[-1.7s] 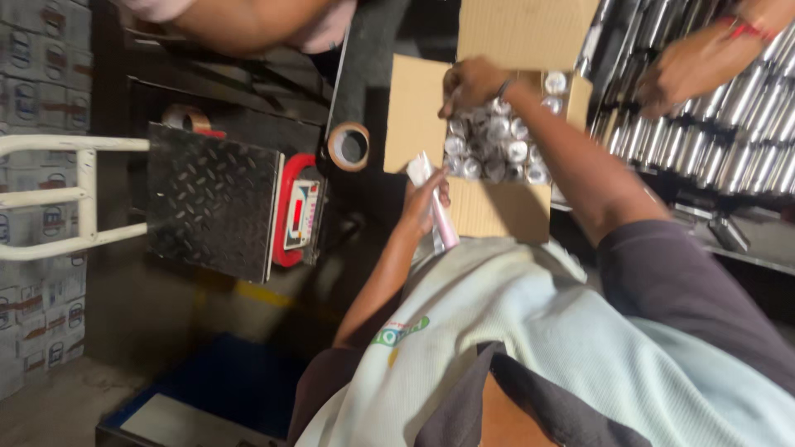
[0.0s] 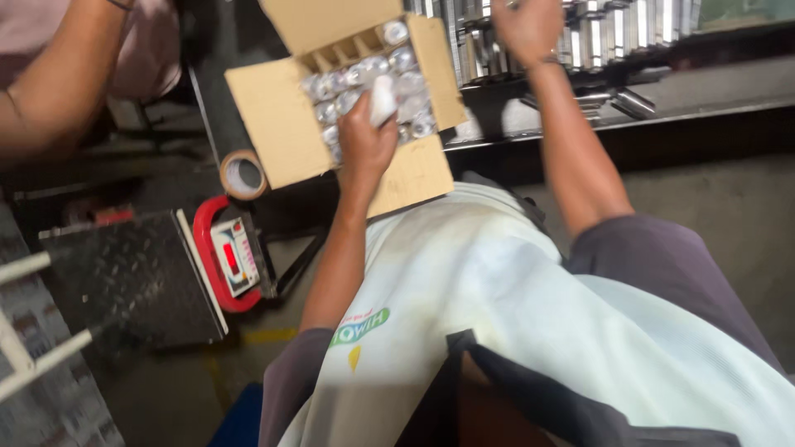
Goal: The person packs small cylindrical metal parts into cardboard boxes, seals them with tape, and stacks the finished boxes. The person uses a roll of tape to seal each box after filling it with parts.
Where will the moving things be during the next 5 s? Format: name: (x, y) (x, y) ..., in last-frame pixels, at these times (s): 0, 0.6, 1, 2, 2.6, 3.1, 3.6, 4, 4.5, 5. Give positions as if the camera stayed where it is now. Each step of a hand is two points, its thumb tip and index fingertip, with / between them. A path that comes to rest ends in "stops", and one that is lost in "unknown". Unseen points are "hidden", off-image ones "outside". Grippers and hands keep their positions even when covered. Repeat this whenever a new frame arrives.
bundle of small plastic bags: (383, 102) (338, 168) (347, 180) (380, 106) (351, 146) (348, 172) (385, 107) (362, 100) (396, 115) (352, 180)
shiny metal cylinder: hidden (354, 77) (314, 68) stops
shiny metal cylinder: hidden hidden hidden hidden (395, 121) (341, 50) (336, 55) stops
shiny metal cylinder: hidden hidden hidden hidden hidden hidden hidden hidden (417, 93) (361, 43)
left hand: (394, 108)/(385, 98) (327, 124)/(335, 131) (341, 149)/(345, 138) (394, 106)/(380, 106) (345, 100)/(355, 103) (345, 138)/(354, 130) (411, 99)/(404, 94) (384, 102)/(375, 97) (400, 96)/(400, 89) (351, 135)/(353, 135)
right hand: outside/(502, 12) (346, 80)/(346, 57) (317, 48)/(309, 31) outside/(546, 5) (383, 102)/(375, 85) (349, 38)/(343, 31) (458, 103)/(464, 86) (504, 32)/outside (411, 100)/(404, 89) (336, 33)/(352, 21)

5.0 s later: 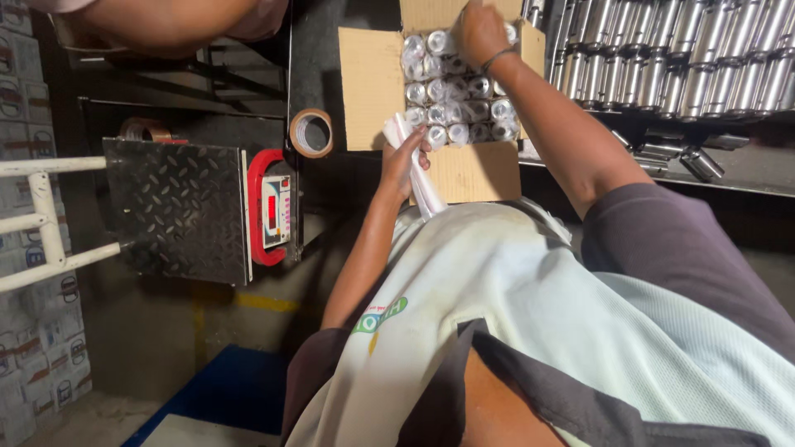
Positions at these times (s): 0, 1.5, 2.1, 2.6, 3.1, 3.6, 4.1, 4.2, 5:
white cardboard box: (462, 87) (462, 87) (462, 87) (463, 96) (438, 148) (446, 153) (448, 140) (447, 139) (440, 140)
brown packing tape roll: (312, 133) (312, 133) (312, 133) (312, 133) (312, 133) (312, 133) (312, 133) (313, 132) (453, 143)
bundle of small plastic bags: (414, 168) (452, 104) (420, 145) (416, 177) (353, 146) (391, 153) (401, 174) (418, 170) (401, 176)
shiny metal cylinder: hidden (567, 37) (521, 42) (489, 45) (489, 45) hidden hidden hidden hidden
left hand: (427, 124)/(427, 124) (477, 93)/(467, 91) (439, 105)/(439, 115) (427, 151)/(425, 152) (388, 150)/(323, 103) (434, 147)/(430, 114) (443, 173)/(440, 152) (446, 176)/(447, 144) (464, 174)/(454, 155)
right hand: (443, 24)/(461, 17) (579, 42)/(567, 55) unknown

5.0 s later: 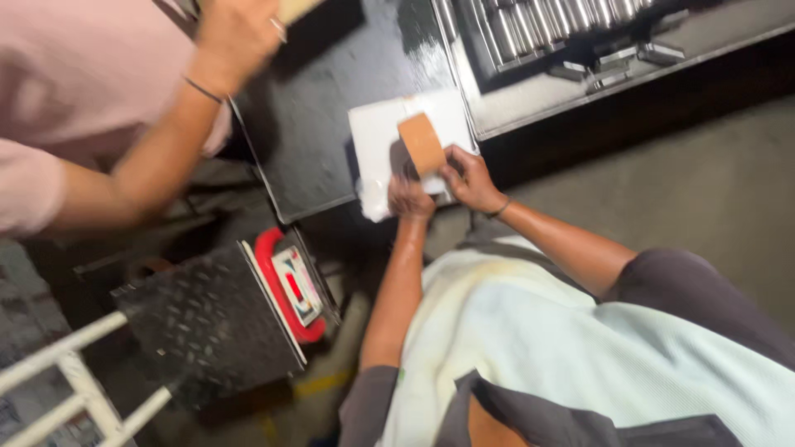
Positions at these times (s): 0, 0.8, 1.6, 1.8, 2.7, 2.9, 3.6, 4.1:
brown packing tape roll: (422, 144) (436, 123) (427, 138) (429, 136) (414, 138) (409, 140) (429, 221) (402, 233)
bundle of small plastic bags: (391, 196) (396, 188) (395, 192) (397, 190) (399, 192) (394, 189) (418, 244) (362, 295)
left hand: (446, 166)/(429, 154) (443, 160)/(406, 147) (432, 169)/(416, 153) (436, 172)/(416, 150) (450, 175)/(398, 151) (441, 173)/(411, 173) (437, 209)/(433, 205) (362, 255)/(361, 257)
right hand: (443, 164)/(442, 154) (448, 102)/(436, 105) (443, 145)/(445, 140) (458, 162)/(456, 160) (398, 114)/(399, 96) (357, 127)/(373, 112) (417, 225)/(416, 215) (384, 237)/(392, 224)

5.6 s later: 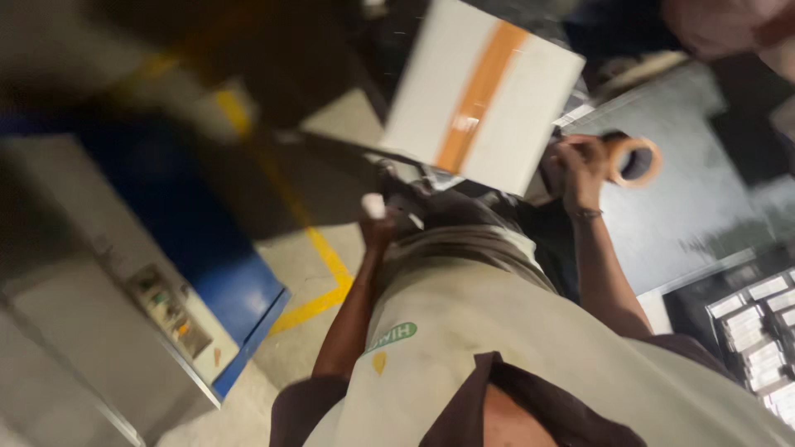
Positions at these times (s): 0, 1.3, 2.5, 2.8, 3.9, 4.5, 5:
white cardboard box: (482, 97) (436, 433) outside outside hidden hidden hidden
bundle of small plastic bags: (383, 211) outside outside outside (353, 368) (495, 131) hidden
left hand: (390, 181)/(386, 178) outside outside outside (380, 358)/(371, 355) (521, 128)/(524, 104) (655, 66)/(665, 41)
right hand: (564, 144)/(569, 139) outside outside outside (498, 400)/(494, 410) (607, 200)/(612, 191) (736, 108)/(772, 76)

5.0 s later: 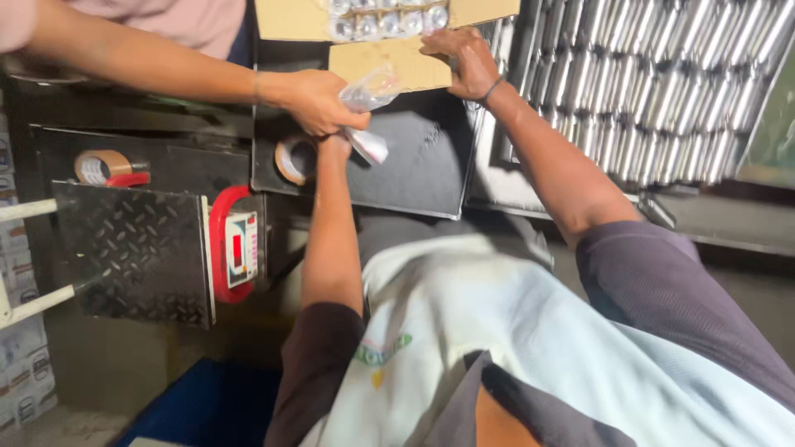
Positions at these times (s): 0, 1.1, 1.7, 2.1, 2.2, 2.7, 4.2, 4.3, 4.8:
white cardboard box: (388, 22) (411, 205) (424, 198) (427, 193) (417, 187) (422, 196) (411, 201) stops
brown packing tape roll: (299, 159) (299, 159) (299, 159) (301, 162) (302, 162) (431, 197) (427, 198) (413, 197) (395, 265)
bundle of small plastic bags: hidden (323, 185) (377, 207) (371, 222) (366, 225) (387, 222) (383, 225) (381, 228) (391, 272)
left hand: (358, 86)/(343, 64) (368, 190)/(299, 140) (415, 181)/(412, 156) (423, 205)/(426, 183) (424, 202)/(425, 179) (435, 221)/(425, 198) (431, 231)/(409, 206) (430, 223)/(398, 206) (419, 270)/(394, 270)

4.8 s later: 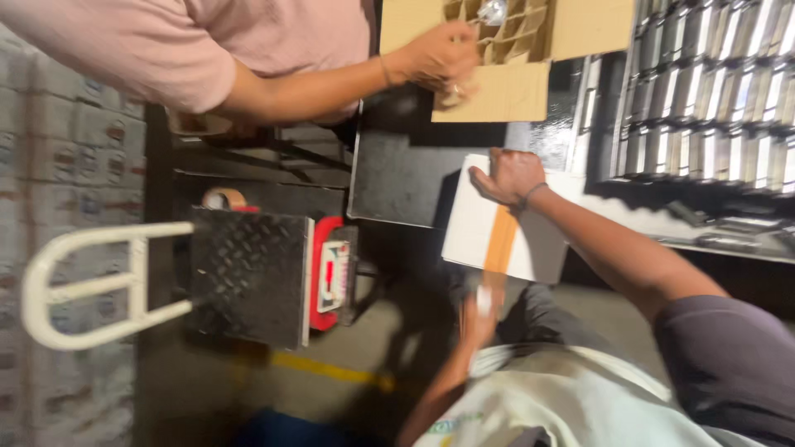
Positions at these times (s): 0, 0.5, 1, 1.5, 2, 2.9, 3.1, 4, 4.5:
white cardboard box: (509, 221) (515, 212) (515, 212) (511, 216) (513, 231) (268, 254) (263, 250) outside outside
brown packing tape roll: (489, 293) (499, 284) (439, 273) (411, 180) (411, 180) (411, 180) (411, 180) hidden hidden
bundle of small plastic bags: (482, 304) (484, 297) (432, 316) (383, 334) (452, 295) (275, 355) (216, 300) outside outside
left hand: (513, 302)/(485, 302) (508, 277)/(499, 267) (390, 339)/(385, 334) (406, 277)/(396, 278) (459, 281)/(463, 277) (254, 329)/(249, 331) (213, 292)/(214, 293) outside outside
right hand: (462, 167)/(486, 141) (486, 272)/(489, 272) (435, 275)/(442, 266) (495, 200)/(499, 180) (539, 144)/(519, 150) (302, 212)/(303, 206) (241, 189)/(241, 194) outside outside

